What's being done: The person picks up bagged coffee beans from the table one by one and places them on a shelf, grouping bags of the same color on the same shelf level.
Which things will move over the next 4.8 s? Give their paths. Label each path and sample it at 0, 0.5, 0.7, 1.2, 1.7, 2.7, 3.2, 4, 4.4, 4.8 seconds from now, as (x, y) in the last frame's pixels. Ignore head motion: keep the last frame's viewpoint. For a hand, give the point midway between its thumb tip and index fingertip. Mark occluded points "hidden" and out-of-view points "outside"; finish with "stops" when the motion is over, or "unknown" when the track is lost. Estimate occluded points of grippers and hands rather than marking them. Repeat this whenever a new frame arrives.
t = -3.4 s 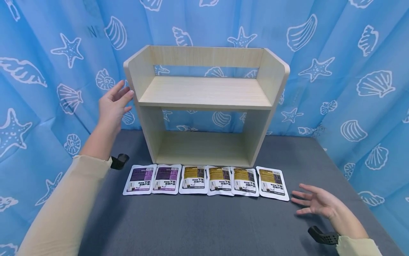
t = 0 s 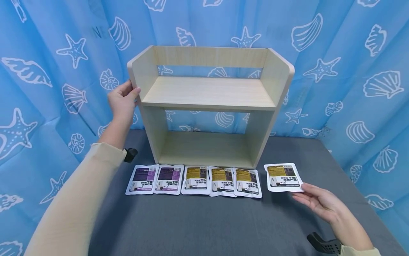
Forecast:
yellow and white coffee bag: (284, 177) (280, 173) (278, 170) (274, 162) (268, 157) (268, 140) (268, 135) (266, 123) (263, 115) (262, 110)
right hand: (303, 184) (304, 178) (302, 176) (298, 168) (292, 163) (294, 147) (294, 142) (295, 129) (291, 121) (289, 113)

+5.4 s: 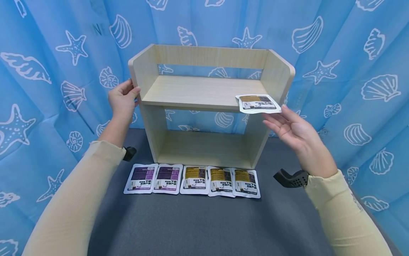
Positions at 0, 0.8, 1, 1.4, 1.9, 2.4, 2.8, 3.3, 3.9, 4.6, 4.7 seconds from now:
yellow and white coffee bag: (258, 104) (256, 98) (256, 97) stops
right hand: (282, 104) (274, 105) unknown

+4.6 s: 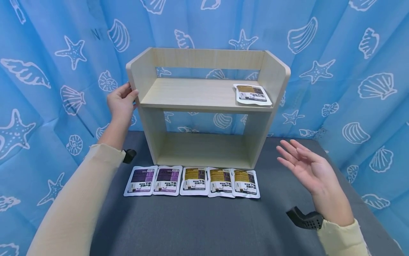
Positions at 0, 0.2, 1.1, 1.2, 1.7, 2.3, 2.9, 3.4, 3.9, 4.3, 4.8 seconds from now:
right hand: (299, 143) (299, 145) (292, 161) (292, 162) (288, 168) (285, 177) (282, 183) (280, 188) (273, 193) (269, 195) (262, 192)

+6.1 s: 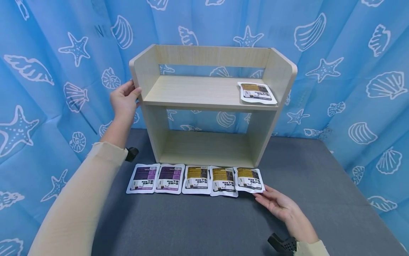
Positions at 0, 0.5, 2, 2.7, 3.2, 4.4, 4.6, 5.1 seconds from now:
yellow and white coffee bag: (249, 179) (248, 176) (250, 165) (250, 159) (251, 154) (251, 142) (249, 140) (246, 133)
right hand: (268, 189) (267, 186) (272, 173) (273, 167) (276, 163) (278, 151) (275, 148) (274, 141)

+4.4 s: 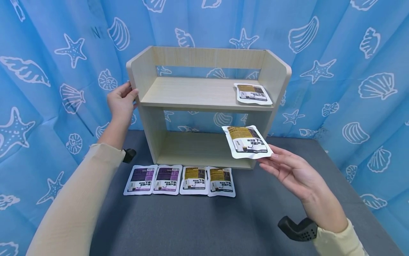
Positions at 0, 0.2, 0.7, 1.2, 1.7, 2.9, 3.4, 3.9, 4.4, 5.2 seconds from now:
yellow and white coffee bag: (247, 142) (245, 140) (243, 133) (242, 122) (238, 106) (228, 93) (223, 91) stops
right hand: (273, 151) (271, 148) (270, 141) (269, 131) (262, 114) (247, 96) (243, 93) (247, 91) (258, 98) (269, 139)

